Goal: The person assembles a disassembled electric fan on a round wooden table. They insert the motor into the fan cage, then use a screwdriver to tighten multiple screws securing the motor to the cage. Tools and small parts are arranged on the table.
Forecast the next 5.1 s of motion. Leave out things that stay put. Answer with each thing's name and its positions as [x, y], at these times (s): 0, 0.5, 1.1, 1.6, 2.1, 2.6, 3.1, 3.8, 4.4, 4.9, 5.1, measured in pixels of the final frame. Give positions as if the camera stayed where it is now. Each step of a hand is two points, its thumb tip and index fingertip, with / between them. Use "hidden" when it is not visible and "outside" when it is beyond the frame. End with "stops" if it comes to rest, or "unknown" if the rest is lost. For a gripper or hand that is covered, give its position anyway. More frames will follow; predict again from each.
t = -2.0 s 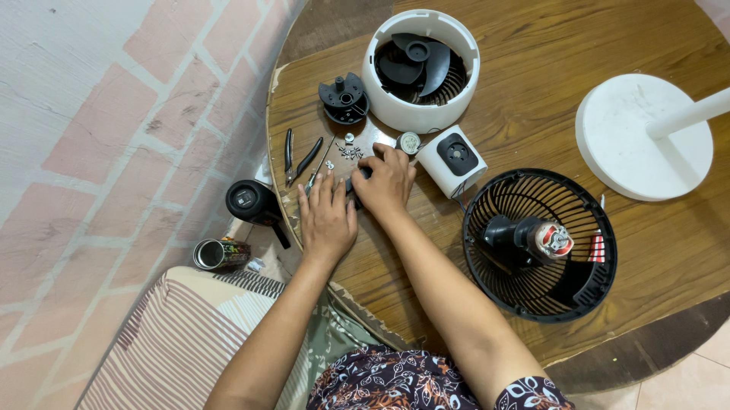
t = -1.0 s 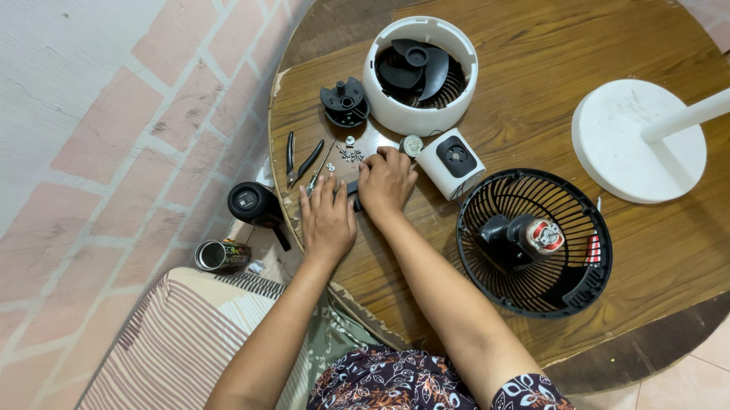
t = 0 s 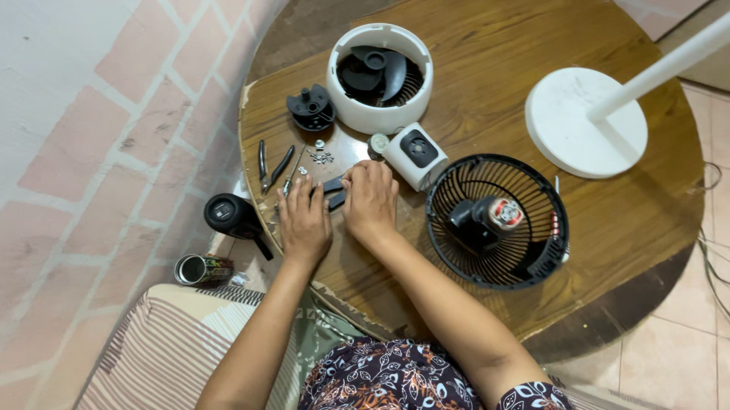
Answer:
red and white handled screwdriver: [555, 223] [555, 223] [555, 223] [555, 223] [559, 227] [566, 237] [546, 251] [549, 253] [556, 253] [586, 273] [583, 275]
small silver screw: hidden hidden hidden hidden hidden [493, 212] [473, 211] [475, 219] [473, 218] [497, 250] [504, 259]
left hand: [327, 203]/[319, 184] [384, 216]/[389, 205] [490, 231]/[494, 236] [519, 231]/[508, 235] [516, 234]/[510, 228] [485, 216]/[487, 213] [459, 210]/[464, 204] [465, 217]/[473, 212] [475, 227]/[480, 212] [495, 235]/[503, 201] [508, 239]/[517, 209]
right hand: [343, 183]/[348, 177] [398, 205]/[401, 199] [504, 241]/[514, 238] [566, 239]/[581, 236] [551, 241]/[564, 243] [581, 265]/[574, 239] [580, 267]/[567, 251] [587, 267]/[569, 253] [590, 269]/[578, 248] [627, 281]/[618, 269] [618, 282]/[615, 274]

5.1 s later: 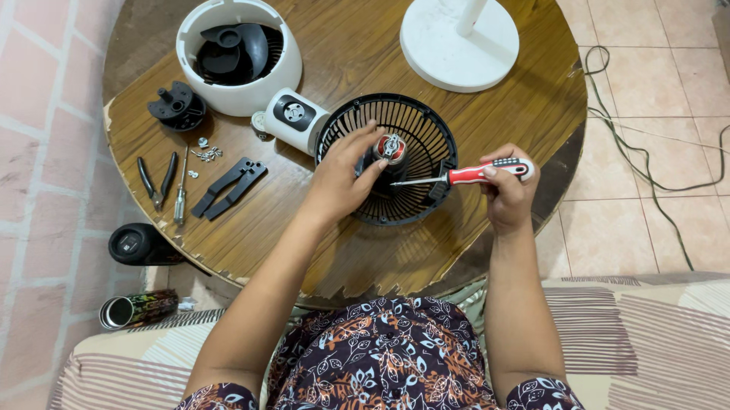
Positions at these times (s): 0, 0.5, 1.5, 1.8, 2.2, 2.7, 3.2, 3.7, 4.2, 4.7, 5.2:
red and white handled screwdriver: [467, 174] [448, 179] [427, 168] [427, 168] [425, 170] [427, 172] [423, 168] [424, 165] [422, 160] stops
black fan motor with red and silver top: [389, 153] [400, 156] [401, 158] [401, 159] [401, 160] [402, 161] [401, 160] [401, 158] [396, 158] [395, 157] [391, 166]
white motor housing with black plate: [295, 118] [295, 118] [295, 118] [295, 118] [295, 118] [295, 118] [295, 118] [295, 118] [294, 126] [285, 128] [288, 133]
left hand: [382, 164]/[380, 132] [395, 172]/[398, 143] [396, 173]/[398, 147] [397, 176]/[397, 150] [399, 177]/[394, 155] [401, 178]/[393, 156] [401, 176]/[393, 155] [401, 177]/[392, 156] [399, 175]/[386, 155] [399, 174]/[386, 152] [397, 183]/[399, 145]
right hand: [490, 168]/[488, 162] [444, 175]/[453, 171] [423, 166]/[437, 133] [434, 163]/[438, 129] [425, 167]/[430, 141] [425, 168]/[428, 141] [435, 166]/[427, 141] [433, 166]/[426, 140] [407, 173]/[422, 137] [426, 155]/[425, 131] [435, 162]/[423, 129]

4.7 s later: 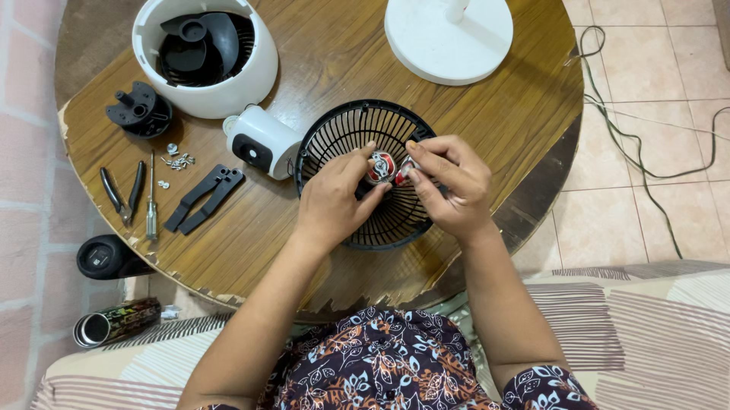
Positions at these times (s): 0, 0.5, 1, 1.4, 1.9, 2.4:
left hand: [385, 186]/[370, 163] [382, 194]/[383, 156] [396, 196]/[391, 173] [401, 193]/[394, 173] stops
right hand: [411, 168]/[409, 144] [420, 175]/[406, 142] [395, 181]/[426, 160] [414, 187]/[410, 158] [414, 183]/[425, 150] [430, 183]/[409, 161]

